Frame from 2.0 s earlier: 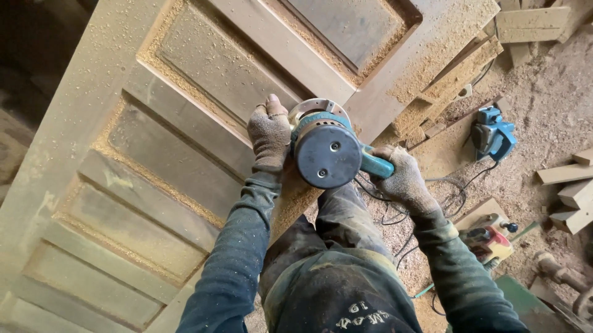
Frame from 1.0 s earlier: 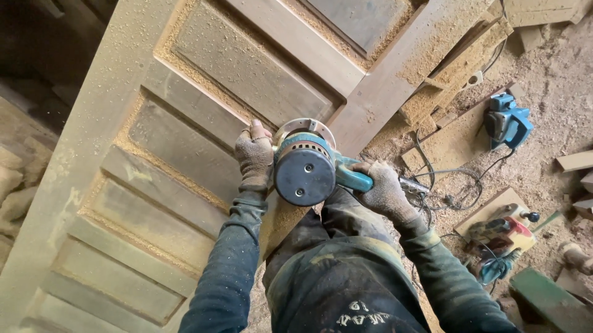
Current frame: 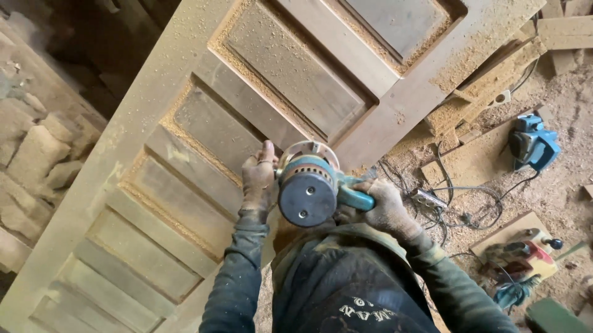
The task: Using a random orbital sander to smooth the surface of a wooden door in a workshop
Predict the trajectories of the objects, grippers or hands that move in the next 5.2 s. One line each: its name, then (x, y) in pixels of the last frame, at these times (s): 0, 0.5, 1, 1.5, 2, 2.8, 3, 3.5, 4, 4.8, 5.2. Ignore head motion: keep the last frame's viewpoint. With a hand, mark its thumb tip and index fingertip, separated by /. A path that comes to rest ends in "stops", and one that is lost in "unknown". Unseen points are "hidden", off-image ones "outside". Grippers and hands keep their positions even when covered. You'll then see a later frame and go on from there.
teal handheld router with dark round top: (309, 191) (294, 202) (294, 201) (306, 190) (310, 188) (303, 186) (301, 184) (273, 154) (238, 123) (207, 96) (194, 84)
left hand: (272, 143)/(278, 161) (258, 164)/(265, 179) (262, 160)/(267, 175) (273, 153)/(276, 161) (277, 151)/(281, 160) (267, 150)/(272, 157) (263, 147)/(268, 154) (230, 125)/(238, 133) (191, 98)/(203, 108) (161, 68)/(174, 79) (150, 58)/(162, 76)
right hand: (356, 210)/(350, 190) (338, 218)/(332, 196) (337, 225)/(327, 203) (345, 216)/(341, 202) (345, 216)/(341, 200) (339, 208)/(329, 190) (337, 201)/(330, 186) (319, 169)/(311, 153) (286, 133)/(277, 116) (256, 106)/(245, 91) (238, 89)/(231, 79)

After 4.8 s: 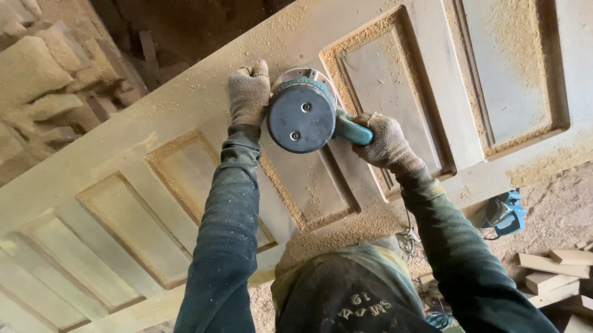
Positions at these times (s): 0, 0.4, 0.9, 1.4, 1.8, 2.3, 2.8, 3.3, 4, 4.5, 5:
teal handheld router with dark round top: (302, 113) (294, 95) (288, 81) (285, 77) (283, 78) (243, 102) (217, 117) (213, 117) stops
left hand: (262, 62)/(265, 73) (251, 44)/(253, 67) (244, 28)/(241, 54) (241, 24)/(239, 50) (237, 25)/(235, 52) (196, 53)/(202, 77) (169, 76)/(180, 94) (166, 77)/(176, 93) (165, 78)/(175, 96) stops
right hand: (354, 146)/(349, 126) (347, 126)/(340, 109) (342, 112)/(335, 97) (338, 112)/(331, 95) (335, 114)/(329, 98) (299, 125)/(293, 109) (277, 136)/(267, 117) stops

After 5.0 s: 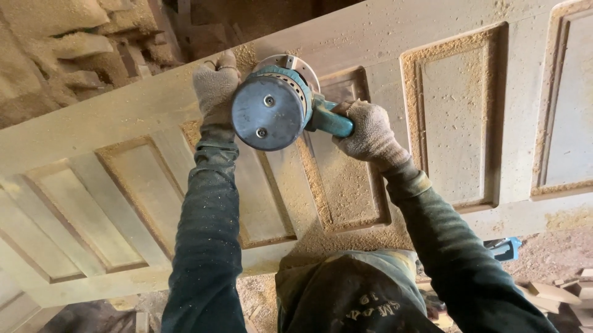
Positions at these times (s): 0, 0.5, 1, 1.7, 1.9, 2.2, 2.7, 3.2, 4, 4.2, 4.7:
teal handheld router with dark round top: (271, 106) (279, 123) (290, 154) (301, 194) (304, 204) (308, 215) (315, 229) (319, 241) (322, 259) (323, 264) (328, 266)
left hand: (229, 52)/(238, 72) (235, 69)/(245, 89) (246, 106)/(256, 124) (264, 151)/(270, 164) (269, 161)/(275, 173) (274, 171)/(279, 183) (284, 188)/(287, 197) (290, 202)/(293, 210) (296, 218)/(299, 225) (300, 223)/(303, 231) (306, 222)/(309, 232)
right hand: (337, 135)/(332, 119) (336, 150)/(335, 130) (344, 177)/(343, 159) (353, 217)/(351, 199) (354, 226)/(353, 210) (356, 239)/(353, 220) (360, 254)/(358, 238) (358, 263)/(357, 248) (360, 291)/(359, 270) (360, 295)/(359, 273) (363, 299)/(363, 278)

